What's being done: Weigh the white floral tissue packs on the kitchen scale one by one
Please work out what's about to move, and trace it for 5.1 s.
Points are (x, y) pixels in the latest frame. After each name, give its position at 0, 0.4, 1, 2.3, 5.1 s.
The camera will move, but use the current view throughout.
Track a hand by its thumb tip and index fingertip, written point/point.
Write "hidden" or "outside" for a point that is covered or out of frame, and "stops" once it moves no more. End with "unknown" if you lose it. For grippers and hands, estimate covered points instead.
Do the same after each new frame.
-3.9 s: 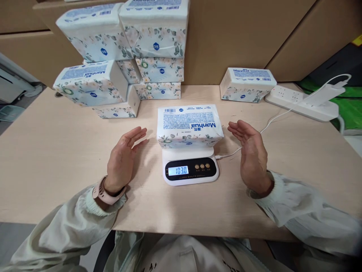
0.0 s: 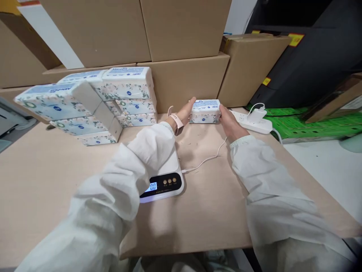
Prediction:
white floral tissue pack: (205, 111) (163, 113) (129, 129) stops
left hand: (200, 87)/(205, 103) (122, 127)/(143, 126) (95, 169)/(99, 151) (89, 164)/(97, 159) (120, 100)/(105, 85)

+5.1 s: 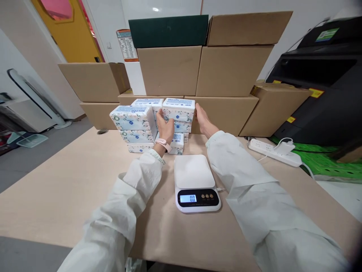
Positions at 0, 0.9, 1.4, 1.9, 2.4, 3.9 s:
white floral tissue pack: (179, 110) (198, 164) (198, 164) (198, 164) (198, 164) (220, 142)
left hand: (170, 120)/(162, 108) (180, 179)/(179, 167) (154, 160)/(157, 154) (159, 176)/(164, 166) (160, 181)/(166, 172) (208, 141)/(214, 144)

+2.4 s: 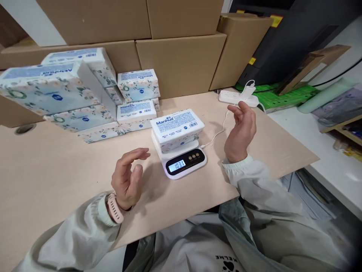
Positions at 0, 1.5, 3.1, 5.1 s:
white floral tissue pack: (177, 129) (197, 98) (212, 91) (212, 91)
white floral tissue pack: (139, 85) (139, 85) (151, 83) (175, 129)
left hand: (140, 166)/(143, 153) (184, 99)/(190, 103) (141, 91)/(136, 83) (136, 147)/(138, 144)
right hand: (249, 113)/(237, 103) (213, 104)/(207, 92) (167, 70)/(163, 67) unknown

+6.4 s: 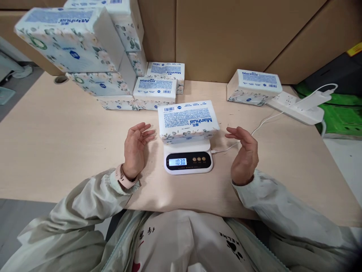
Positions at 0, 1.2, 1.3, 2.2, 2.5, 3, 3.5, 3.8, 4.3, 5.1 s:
white floral tissue pack: (155, 93) (155, 93) (155, 93) (162, 92) (160, 94) (166, 94) (177, 82) (190, 107) (191, 123) (191, 123)
white floral tissue pack: (188, 122) (195, 115) (220, 94) (278, 65) stops
left hand: (140, 129)/(143, 126) (167, 124)/(172, 114) (192, 108)/(194, 97) (158, 85)/(158, 84) (165, 90)/(164, 86) (166, 82)/(162, 77) (155, 72)/(168, 65) (149, 116)/(163, 91) (146, 120)/(152, 111) (136, 122)/(144, 123)
right hand: (244, 152)/(237, 129) (207, 128)/(207, 106) unknown

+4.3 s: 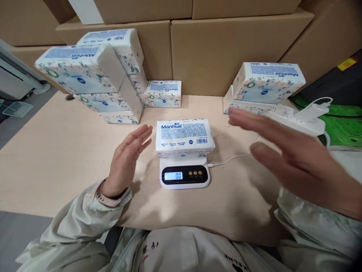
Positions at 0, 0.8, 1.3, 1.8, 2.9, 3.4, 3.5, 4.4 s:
white floral tissue pack: (184, 138) (184, 138) (184, 138) (184, 138) (184, 139) (342, 9) (350, 5) (287, 50)
left hand: (141, 136)/(148, 126) (133, 137)/(141, 137) (138, 138)/(145, 141) (125, 138)/(142, 134) (143, 159)/(160, 134) (271, 64)/outside unknown

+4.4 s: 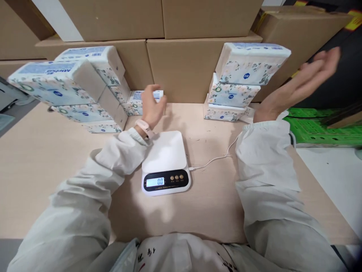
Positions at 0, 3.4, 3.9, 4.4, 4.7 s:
white floral tissue pack: (143, 103) (164, 142) stops
left hand: (165, 100)/(161, 88) (106, 160)/(122, 141) (104, 160)/(123, 143) (99, 158)/(121, 144) (94, 155)/(121, 141)

